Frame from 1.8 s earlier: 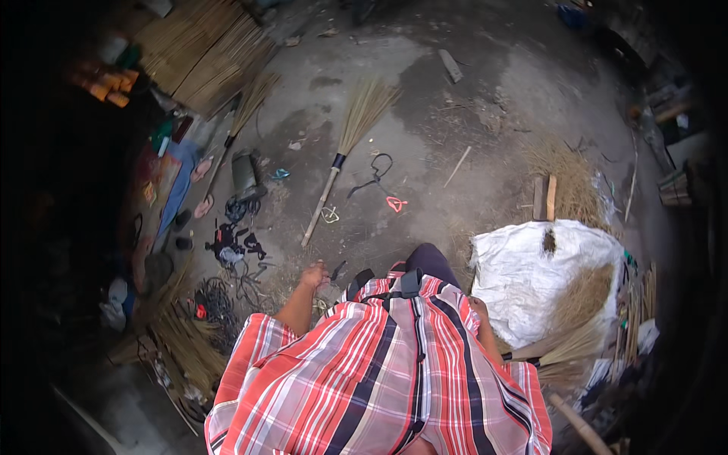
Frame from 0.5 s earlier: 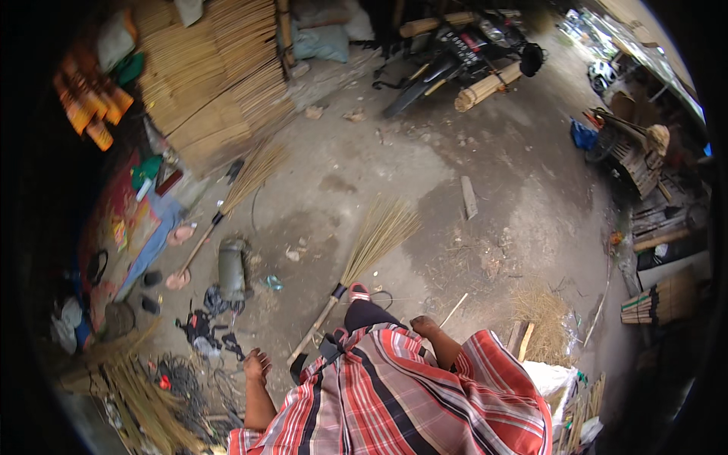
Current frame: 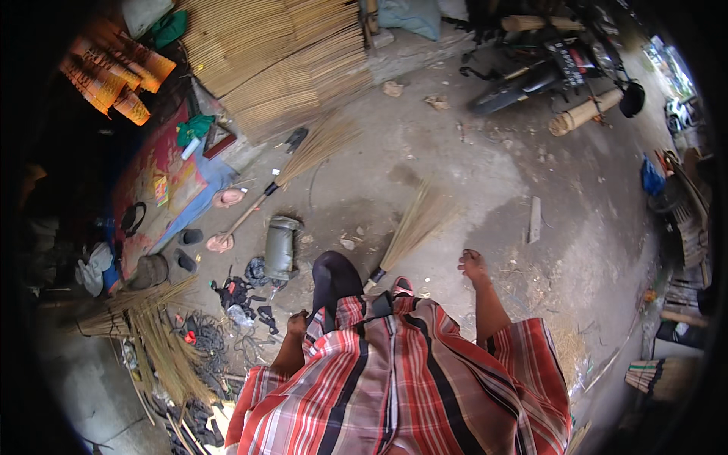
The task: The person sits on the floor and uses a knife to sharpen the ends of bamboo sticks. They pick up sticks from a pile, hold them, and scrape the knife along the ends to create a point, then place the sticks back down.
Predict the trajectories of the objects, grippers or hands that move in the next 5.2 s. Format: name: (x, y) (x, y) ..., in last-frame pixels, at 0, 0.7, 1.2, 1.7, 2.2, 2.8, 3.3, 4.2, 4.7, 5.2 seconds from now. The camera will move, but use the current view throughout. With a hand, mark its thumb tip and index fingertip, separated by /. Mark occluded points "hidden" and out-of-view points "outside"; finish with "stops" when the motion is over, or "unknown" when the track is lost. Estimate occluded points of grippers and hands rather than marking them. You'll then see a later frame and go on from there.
straw broom with bamboo handle: (275, 184) (275, 184) (283, 175) (288, 177) (329, 121) (520, 149) (555, 227) (534, 374) (514, 452) outside
straw broom with bamboo handle: (383, 267) (383, 267) (396, 274) (383, 265) (397, 267) (519, 245) (540, 262) (533, 402) outside outside
left hand: (309, 313)/(306, 313) (288, 127)/(284, 131) (332, 142)/(324, 128) (339, 136)/(333, 138) (376, 73)/(371, 72) (570, 119)/(574, 120) (587, 253)/(599, 257) (572, 439)/(574, 435) outside outside
right hand: (463, 253)/(461, 252) (393, 211)/(398, 217) (421, 218)/(436, 226) (413, 205)/(420, 210) (449, 225)/(464, 232) (589, 271)/(587, 270) (589, 293)/(594, 296) outside outside outside/(404, 451)

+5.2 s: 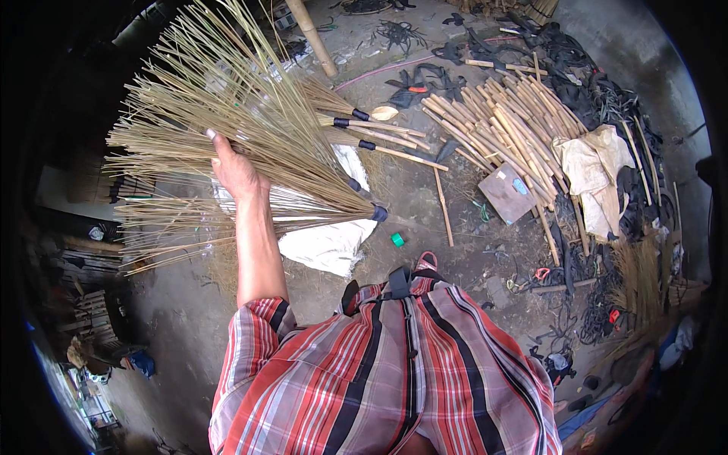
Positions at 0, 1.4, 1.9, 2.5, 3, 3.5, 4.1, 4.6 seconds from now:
straw broom with bamboo handle: (330, 213) (333, 115) (331, 139) stops
straw broom with bamboo handle: (318, 171) (313, 58) (323, 102) stops
left hand: (209, 136)/(226, 124) (250, 40)/(247, 55) (316, 146)/(313, 161) (317, 129)/(319, 138) (372, 132)/(371, 137) (425, 149)/(420, 153) (483, 208)/(476, 207) (530, 247)/(521, 246)
right hand: (476, 317)/(472, 323) (438, 212)/(434, 223) (420, 189)/(413, 198) (425, 184)/(422, 193) (421, 245)/(417, 253) (443, 288)/(436, 291) (463, 364)/(456, 361) (483, 361)/(477, 357)

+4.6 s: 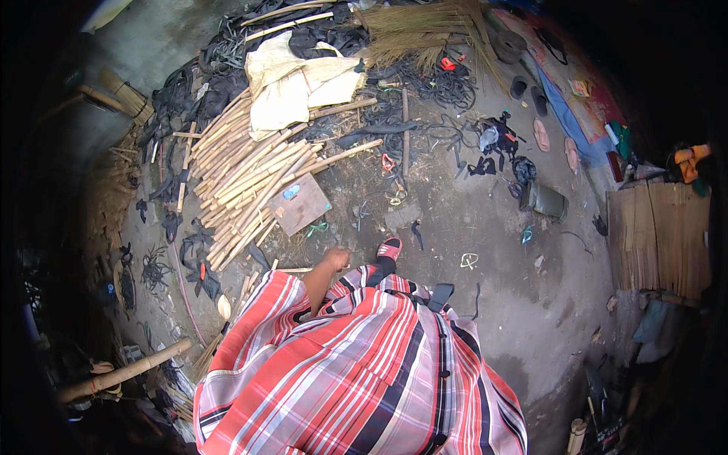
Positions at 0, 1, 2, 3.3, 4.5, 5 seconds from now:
left hand: (350, 252)/(350, 259) (458, 222)/(455, 218) (503, 189)/(499, 195) (555, 324)/(549, 326) (523, 228)/(513, 236) (527, 254)/(522, 260)
right hand: (465, 315)/(462, 315) (571, 272)/(565, 275) (603, 212)/(601, 218) (587, 199)/(584, 201) (561, 151)/(560, 155) (562, 162)/(562, 169)

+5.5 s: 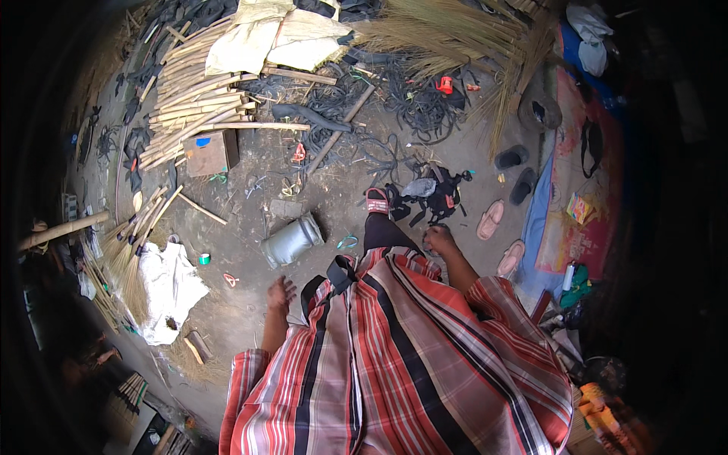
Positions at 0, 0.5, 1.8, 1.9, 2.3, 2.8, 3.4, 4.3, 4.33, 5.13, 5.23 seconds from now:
machete with orange handle: (133, 171) (133, 171) (133, 171) (133, 171) (133, 171) (133, 171) (133, 171) (128, 180) (127, 181) (156, 172) (160, 179)
left hand: (281, 278)/(283, 279) (284, 268)/(291, 272) (256, 260)/(264, 263) (234, 258)/(242, 261) (200, 273)/(208, 275) (138, 304)/(145, 302) (136, 262)/(141, 263) (123, 241)/(127, 242) (124, 242)/(127, 243) (134, 277)/(139, 277) (137, 276)/(140, 274)
right hand: (426, 229)/(425, 235) (421, 162)/(423, 167) (194, 148)/(204, 146) (178, 141)/(187, 140) (155, 151)/(163, 150) (137, 196)/(145, 193) (123, 181)/(127, 178) (126, 180)/(128, 175) (124, 182)/(127, 177) (148, 188)/(152, 191) (149, 195)/(157, 196)

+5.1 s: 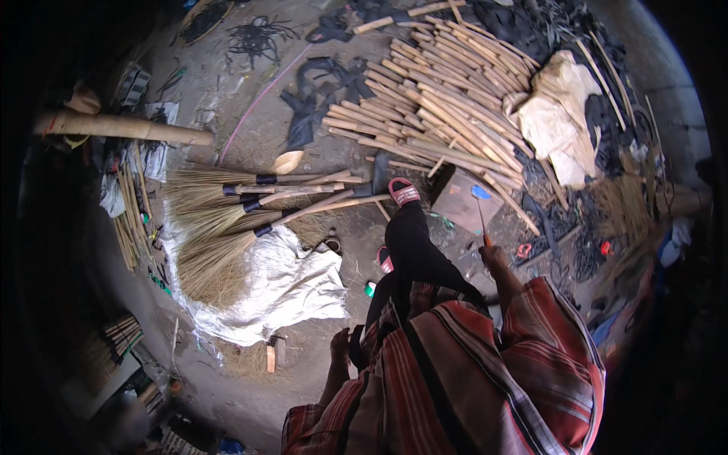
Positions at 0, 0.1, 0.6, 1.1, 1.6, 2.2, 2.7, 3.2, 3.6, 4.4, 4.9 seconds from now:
machete with orange handle: (482, 223) (490, 242) (495, 272) (527, 287) (534, 317) (547, 244) (547, 222) (538, 233) stops
wooden box with blue sticker: (466, 200) (466, 200) (466, 200) (466, 200) (466, 200) (466, 200) (471, 201) (470, 201) (457, 222) (422, 238) (430, 238)
bamboo stick: hidden hidden hidden hidden hidden hidden hidden hidden (463, 186) (463, 217) (478, 227)
left hand: (350, 332)/(350, 329) (362, 334)/(358, 327) (436, 323)/(432, 317) (501, 341)/(491, 349) (499, 367)/(494, 365) (474, 256)/(468, 257) (453, 205)/(442, 204) (454, 211)/(444, 211) (431, 229)/(422, 233) (411, 239)/(401, 238) (462, 236)/(455, 231)
right hand: (482, 249)/(486, 257) (490, 266)/(495, 271) (515, 296)/(514, 293) (551, 310)/(551, 305) (548, 342)/(548, 340) (545, 258)/(545, 260) (535, 233)/(541, 229) (501, 204)/(491, 201) (488, 222)/(476, 219) (490, 230)/(494, 220) (507, 247)/(508, 241)

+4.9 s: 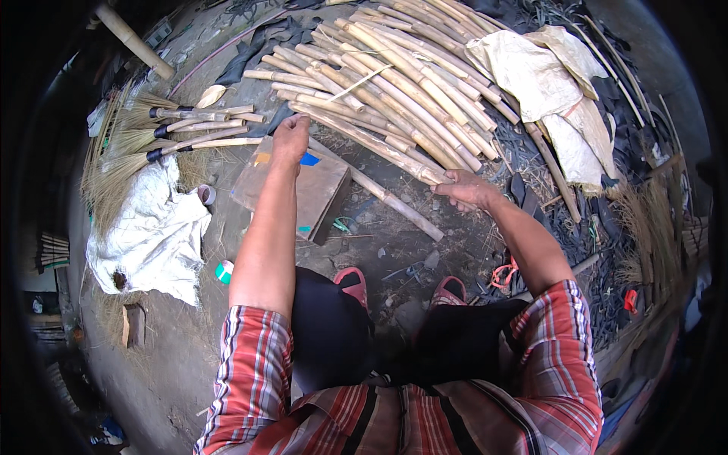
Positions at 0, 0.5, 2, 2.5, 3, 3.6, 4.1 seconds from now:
machete with orange handle: (516, 196) (516, 196) (603, 183) (623, 206) (636, 258) (570, 301) (545, 278)
bamboo stick: (370, 141) (382, 158) (377, 128) (359, 215) (395, 196) (461, 153) (475, 174)
left hand: (307, 115)/(305, 119) (276, 91)/(294, 89) (280, 53)/(339, 50) (355, 184)/(388, 205) (419, 162)/(437, 171) (468, 100)/(471, 116) (494, 98)/(474, 90)
right hand: (434, 190)/(444, 192) (487, 241)/(490, 231) (574, 236)/(572, 241) (588, 269)/(585, 256) (597, 297)/(595, 295) (547, 325)/(543, 326) (524, 310)/(520, 315)

